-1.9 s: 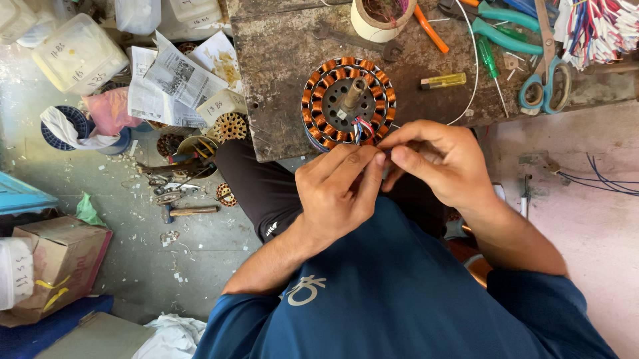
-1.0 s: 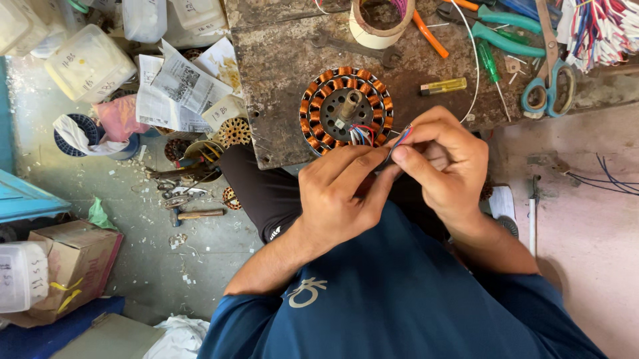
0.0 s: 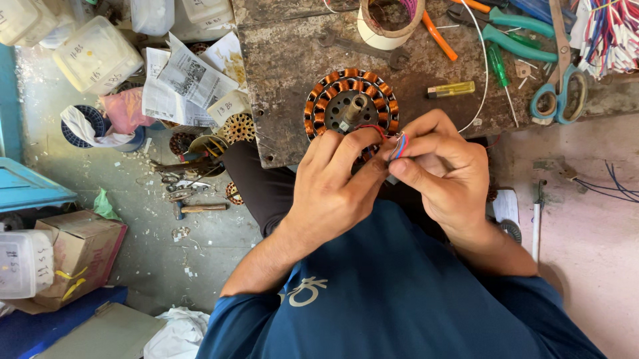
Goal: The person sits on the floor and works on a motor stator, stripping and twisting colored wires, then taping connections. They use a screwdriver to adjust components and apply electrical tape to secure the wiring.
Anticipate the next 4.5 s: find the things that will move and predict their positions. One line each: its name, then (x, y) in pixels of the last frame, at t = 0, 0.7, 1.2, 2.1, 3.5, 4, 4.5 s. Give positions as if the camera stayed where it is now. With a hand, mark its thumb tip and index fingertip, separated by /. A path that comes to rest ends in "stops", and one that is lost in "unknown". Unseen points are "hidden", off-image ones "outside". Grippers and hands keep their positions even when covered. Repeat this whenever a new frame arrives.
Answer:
red and blue stator lead wires: (398, 148) (415, 128) (374, 142) (367, 158) (362, 149) stops
left hand: (386, 167)/(391, 148) (354, 94)/(360, 100) outside/(350, 44) outside outside outside outside
right hand: (394, 163)/(396, 154) (412, 143)/(421, 114) (384, 134)/(372, 128) (378, 154)/(363, 146) (372, 139)/(359, 133) (370, 138)/(363, 130) (362, 138)/(363, 134)

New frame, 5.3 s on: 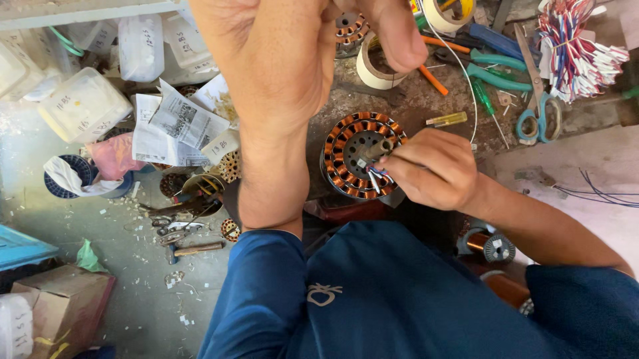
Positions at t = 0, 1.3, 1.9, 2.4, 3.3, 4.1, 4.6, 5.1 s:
red and blue stator lead wires: (380, 172) (381, 174) (385, 182) (380, 181) (409, 166) (391, 132) (398, 140) (402, 140)
left hand: outside/(354, 6) outside outside/(326, 43) (370, 5)/(435, 41) (427, 135)/(419, 128) (415, 152)/(403, 141) (414, 125)/(409, 120) (426, 113)/(420, 107)
right hand: (383, 165)/(387, 162) (391, 167)/(385, 159) (393, 174)/(388, 163) (398, 189)/(390, 173) (376, 159)/(402, 155) (375, 160)/(401, 157) (389, 149)/(402, 137) (389, 150)/(399, 136)

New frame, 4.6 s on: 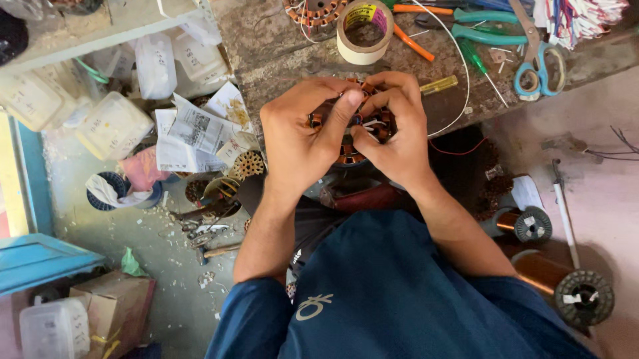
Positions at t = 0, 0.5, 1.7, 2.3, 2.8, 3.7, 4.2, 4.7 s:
red and blue stator lead wires: (356, 115) (362, 114) (355, 84) (354, 93) (352, 101) stops
left hand: (355, 93)/(352, 89) (369, 80)/(362, 75) (355, 89)/(344, 85) (349, 101)/(341, 94) (351, 109)/(341, 103) (356, 108)/(343, 105) stops
right hand: (360, 127)/(368, 113) (361, 129)/(367, 113) (357, 120)/(367, 125) (349, 125)/(360, 119) (352, 137)/(367, 128) (351, 134)/(359, 141) (355, 134)/(367, 133) (351, 135)/(361, 133)

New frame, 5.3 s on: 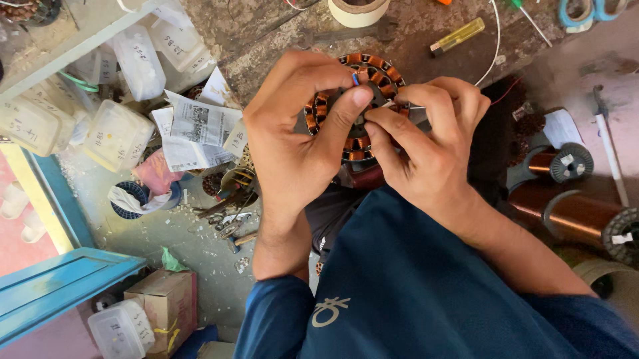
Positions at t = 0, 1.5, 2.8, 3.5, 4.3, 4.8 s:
red and blue stator lead wires: (356, 80) (347, 72) (342, 72) (340, 66) (341, 60) (332, 67)
green-handled screwdriver: (523, 11) (449, 108) (408, 135) (407, 104) stops
left hand: (364, 90)/(352, 88) (356, 81)/(340, 81) (347, 71)/(338, 76) (339, 68)/(333, 68) (340, 61)/(331, 62) (334, 66)/(322, 67)
right hand: (366, 123)/(371, 110) (430, 120)/(463, 91) (390, 152)/(416, 137) (364, 112)/(359, 97) stops

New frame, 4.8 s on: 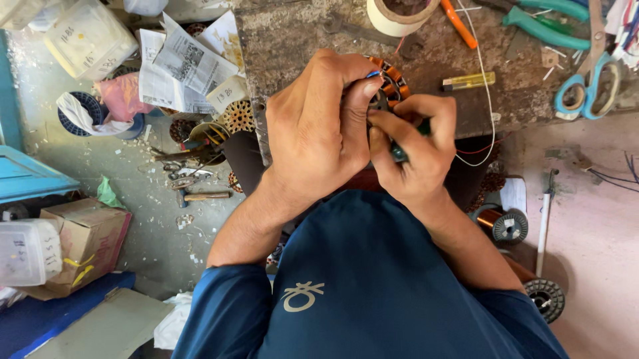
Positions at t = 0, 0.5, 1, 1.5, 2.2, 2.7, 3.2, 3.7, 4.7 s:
red and blue stator lead wires: (374, 74) (370, 71) (386, 69) (377, 53) (387, 69) (381, 56) (373, 64) (392, 85) (417, 93)
green-handled screwdriver: (417, 133) (420, 138) (409, 129) (423, 147) (464, 115) (467, 157) (474, 77) (496, 42) (496, 42)
left hand: (375, 74)/(366, 71) (372, 70)/(362, 67) (382, 80)/(369, 86) (378, 64)/(365, 66) (380, 79)/(370, 77) (380, 66)/(368, 63) (373, 76)/(364, 70) (388, 89)/(383, 82) (401, 104)/(399, 100)
right hand: (376, 126)/(377, 111) (370, 140)/(371, 121) (372, 129)/(378, 114) (361, 145)/(380, 115) (366, 151)/(370, 127) (407, 141)/(427, 112) (464, 84)/(468, 68) (465, 75)/(487, 61) (430, 69)/(450, 65)

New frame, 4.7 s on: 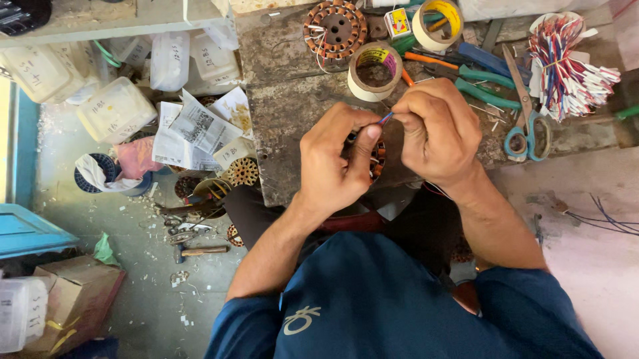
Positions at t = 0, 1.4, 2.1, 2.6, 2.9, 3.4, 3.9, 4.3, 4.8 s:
red and blue stator lead wires: (385, 119) (381, 131) (380, 125) (376, 132) (379, 127) (385, 133) (385, 139) (379, 139) (376, 143)
left hand: (376, 126)/(374, 123) (377, 140)/(368, 127) (374, 144)/(372, 127) (372, 141)/(366, 138) (377, 137)/(371, 132) (380, 143)/(376, 139) (375, 148)/(371, 149) (379, 141)/(366, 152) (383, 142)/(365, 147)
right hand: (392, 104)/(403, 101) (393, 125)/(397, 115) (395, 121)/(392, 112) (495, 45)/(488, 43) (423, 117)/(422, 103) (403, 129)/(402, 118) (419, 129)/(419, 127) (438, 121)/(438, 105) (394, 138)/(398, 123)

